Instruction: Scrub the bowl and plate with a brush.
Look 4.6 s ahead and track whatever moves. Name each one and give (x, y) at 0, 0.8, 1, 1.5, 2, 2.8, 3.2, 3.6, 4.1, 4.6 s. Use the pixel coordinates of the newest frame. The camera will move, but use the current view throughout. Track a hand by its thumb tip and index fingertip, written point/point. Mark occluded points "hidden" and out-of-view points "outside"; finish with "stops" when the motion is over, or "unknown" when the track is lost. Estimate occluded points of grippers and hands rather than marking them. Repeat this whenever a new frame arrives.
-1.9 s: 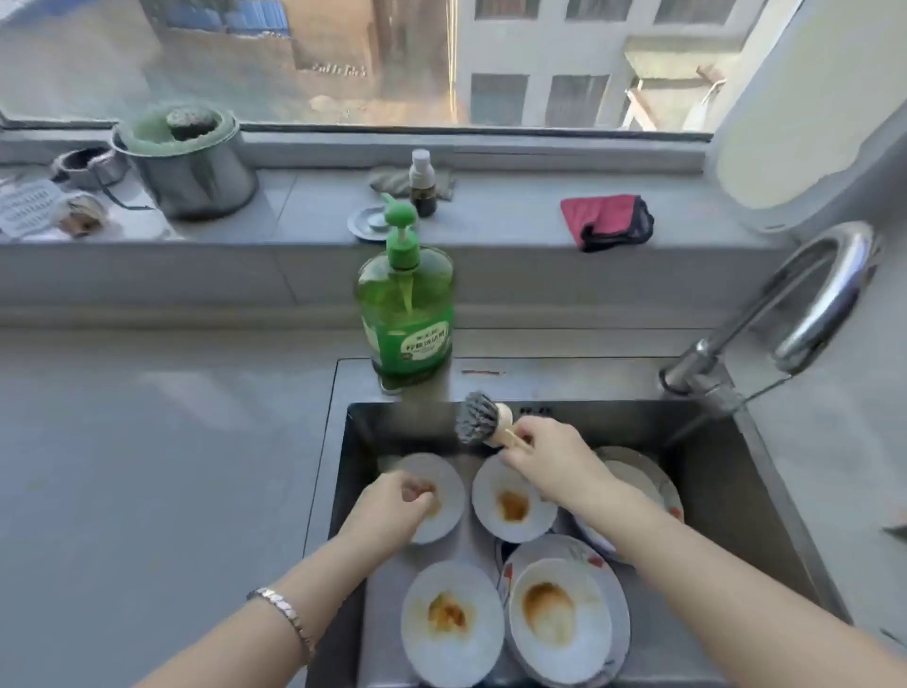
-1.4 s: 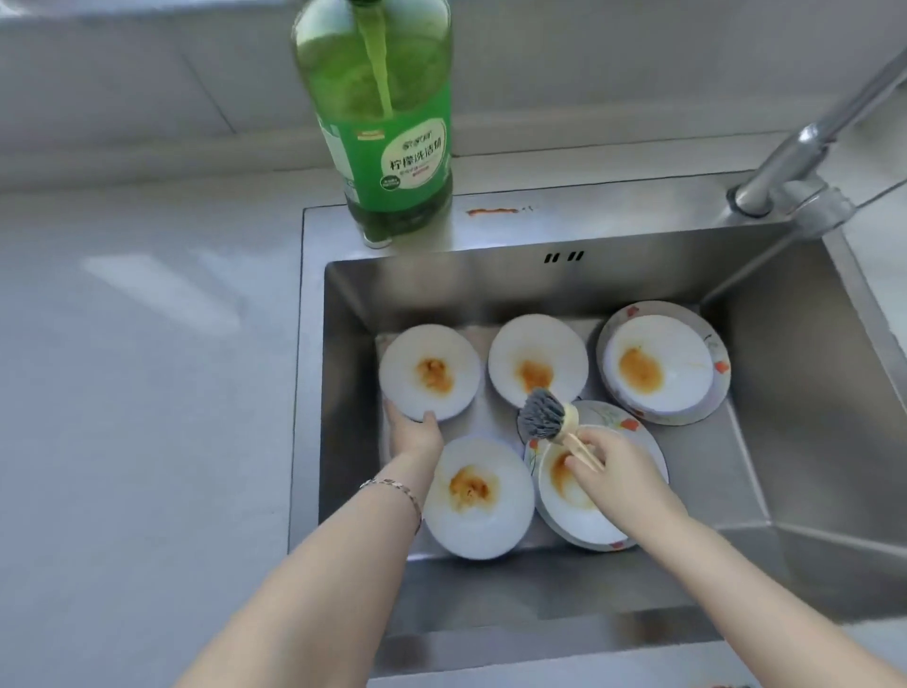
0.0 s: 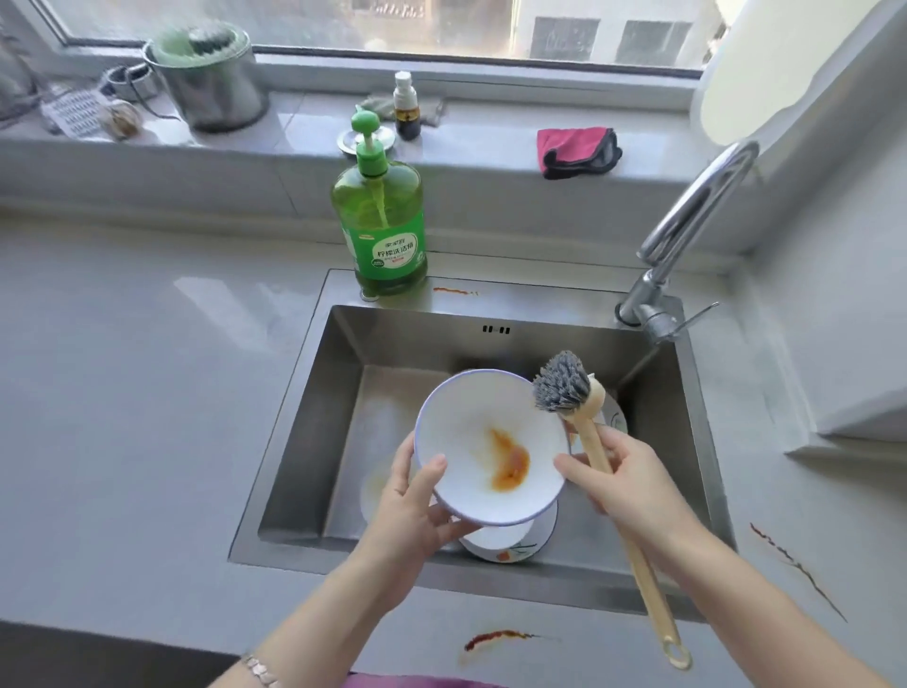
long-handled dish brush with gray bristles: (595, 451) (503, 485) (498, 443) (476, 462) (502, 478) (482, 486) (451, 474) (489, 458) (455, 458) (494, 462)
white bowl with blue rim: (492, 445) (461, 453) (477, 455) (478, 454) (452, 449) (442, 431) (455, 452) (438, 437) (437, 452) (423, 439)
left hand: (447, 457)/(442, 422) (435, 444)/(428, 408) (448, 443)/(443, 406) (447, 447)/(449, 408) (421, 438)/(418, 399) (428, 427)/(416, 379) (416, 438)/(422, 396) (404, 422)/(411, 383) (413, 434)/(412, 388) (404, 425)/(418, 368)
right hand: (557, 452)/(549, 429) (531, 494)/(485, 460) (522, 459)/(480, 426) (499, 479)/(457, 452) (519, 504)/(491, 476) (499, 504)/(469, 477) (478, 505)/(443, 475) (509, 487)/(470, 457) (487, 483)/(451, 454) (515, 474)/(481, 462)

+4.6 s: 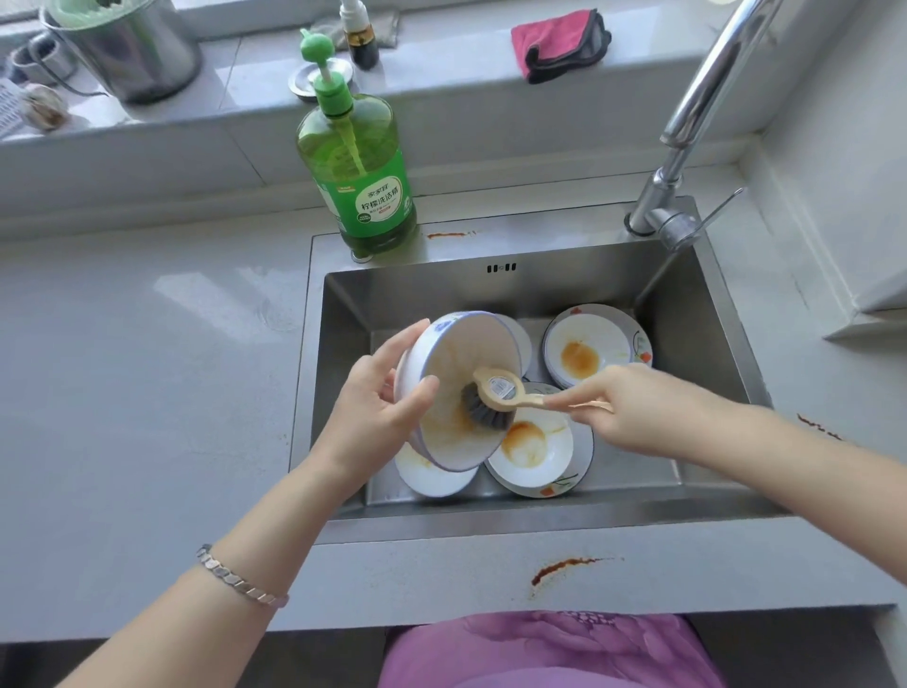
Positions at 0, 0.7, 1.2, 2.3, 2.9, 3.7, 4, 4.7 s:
long-handled dish brush with gray bristles: (536, 401) (560, 408) (546, 354) (577, 353) (469, 449) (515, 447) (523, 438) (526, 425)
white bowl with blue rim: (459, 390) (453, 395) (495, 425) (465, 336) (453, 382) (449, 406) (455, 414) (476, 423)
left hand: (436, 379)/(438, 317) (426, 367)/(427, 334) (453, 364)/(468, 355) (413, 354)/(383, 302) (407, 362)/(406, 319) (409, 371)/(411, 335) (416, 371)/(422, 336) (438, 369)/(450, 348)
right hand: (560, 409)/(521, 404) (593, 423)/(555, 409) (545, 401)/(547, 354) (575, 364)/(571, 339) (497, 457)/(463, 442) (528, 454)/(497, 447) (548, 446)/(508, 433) (562, 438)/(514, 418)

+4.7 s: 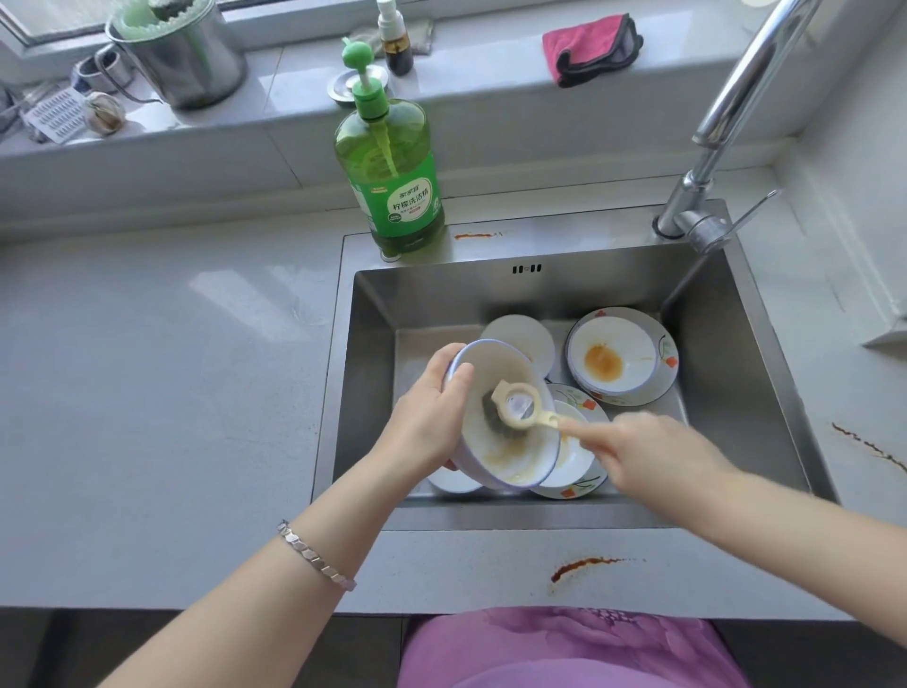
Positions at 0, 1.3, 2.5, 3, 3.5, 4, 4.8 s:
long-handled dish brush with gray bristles: (550, 420) (612, 345) (543, 443) (529, 480) (534, 456) (517, 403) (601, 407)
white bowl with blue rim: (502, 416) (505, 361) (479, 393) (484, 404) (477, 397) (507, 420) (510, 409)
left hand: (465, 362)/(477, 342) (449, 335)/(444, 297) (468, 326)/(471, 321) (457, 352)/(468, 336) (446, 350)/(455, 333) (452, 368)/(473, 374) (438, 372)/(471, 380)
right hand: (586, 433)/(538, 412) (614, 362)/(606, 338) (571, 457)/(533, 441) (558, 485)/(524, 470) (561, 461)/(529, 450) (538, 423)/(511, 398) (587, 407)/(578, 377)

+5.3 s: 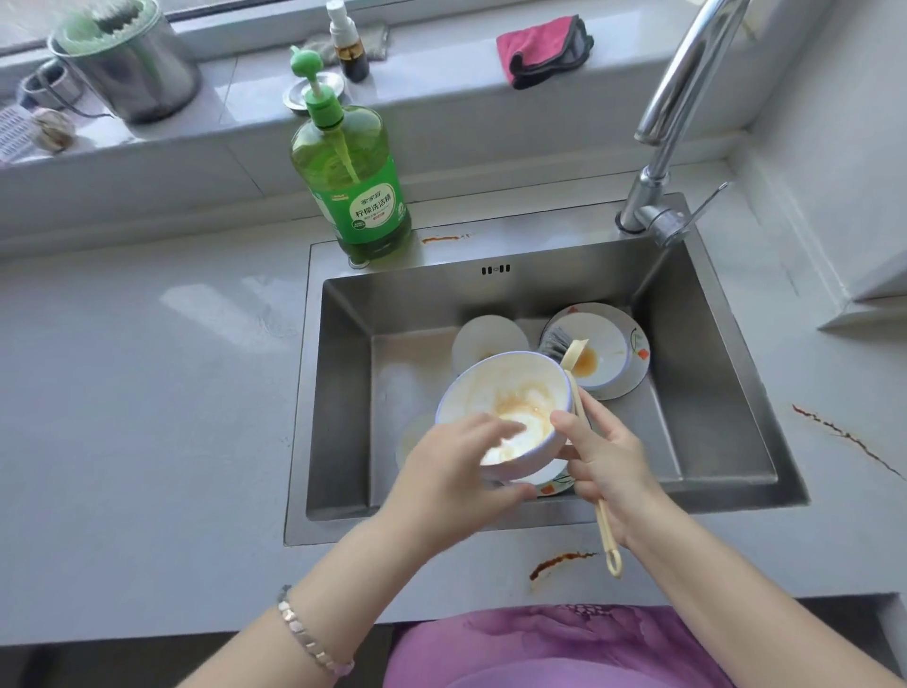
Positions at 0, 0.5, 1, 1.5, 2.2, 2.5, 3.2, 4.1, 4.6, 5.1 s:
long-handled dish brush with gray bristles: (580, 407) (537, 406) (555, 398) (548, 389) (485, 409) (470, 383) (483, 380) (549, 435) (536, 407) (528, 395)
white bowl with blue rim: (505, 414) (469, 425) (463, 419) (446, 403) (421, 360) (412, 340) (406, 274) (441, 364) (417, 408) (423, 416)
left hand: (532, 483)/(523, 433) (481, 433)/(473, 419) (465, 436)/(464, 413) (448, 421)/(447, 397) (417, 336)/(425, 336) (397, 308)/(411, 310) (403, 265)/(402, 263) (418, 356)/(426, 356) (407, 409)/(415, 402) (412, 415)/(424, 407)
right hand: (546, 411)/(559, 376) (570, 446)/(532, 405) (581, 421)/(544, 386) (568, 415)/(528, 376) (511, 443)/(469, 391) (498, 417)/(462, 354) (489, 396)/(476, 351) (555, 441)/(532, 416) (550, 421)/(521, 390) (552, 413)/(516, 378)

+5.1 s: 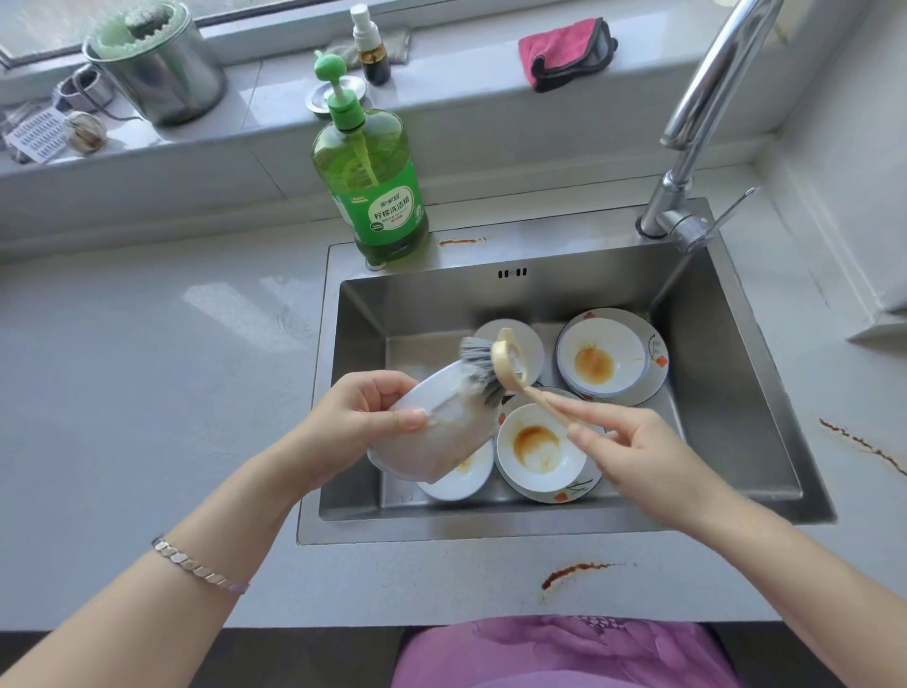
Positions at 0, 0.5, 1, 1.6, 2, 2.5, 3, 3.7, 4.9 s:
long-handled dish brush with gray bristles: (544, 401) (566, 395) (529, 384) (550, 397) (559, 401) (554, 402) (529, 394) (514, 410) (603, 389)
white bowl with blue rim: (438, 420) (438, 372) (450, 361) (456, 366) (465, 377) (439, 375) (410, 361) stops
white bowl with blue rim: (459, 471) (459, 471) (459, 471) (459, 471) (459, 471) (459, 471) (459, 471) (450, 457) (515, 398)
left hand: (427, 419)/(439, 411) (409, 359)/(423, 354) (430, 344)/(437, 341) (430, 343)/(441, 340) (443, 355)/(451, 353) (444, 367)/(440, 369) (420, 372)/(419, 373) (427, 436)/(417, 418) (464, 414)/(461, 369)
right hand: (569, 421)/(532, 384) (572, 403)/(545, 379) (537, 403)/(516, 362) (559, 413)/(533, 377) (570, 419)/(547, 386) (565, 411)/(540, 387) (534, 402)/(519, 382) (520, 418)/(507, 398) (575, 414)/(576, 347)

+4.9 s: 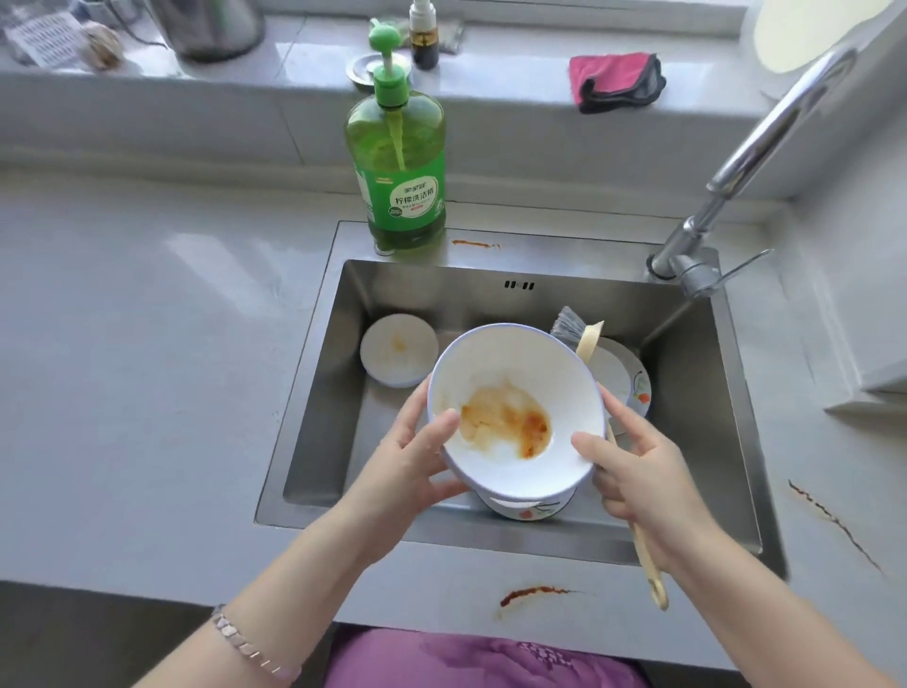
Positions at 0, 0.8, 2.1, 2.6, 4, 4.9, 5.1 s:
long-handled dish brush with gray bristles: (605, 418) (533, 415) (537, 430) (534, 411) (527, 435) (508, 486) (568, 448)
white bowl with blue rim: (516, 411) (493, 417) (489, 394) (492, 403) (508, 409) (467, 424) (457, 432)
left hand: (469, 420)/(466, 372) (448, 400)/(441, 357) (457, 385)/(446, 335) (461, 394)/(443, 345) (464, 396)/(467, 349) (426, 397)/(435, 357) (418, 398)/(434, 364)
right hand: (573, 438)/(585, 372) (551, 434)/(520, 423) (552, 441)/(520, 427) (549, 425)/(522, 408) (531, 435)/(508, 419) (531, 483)/(496, 480) (593, 453)/(565, 449)

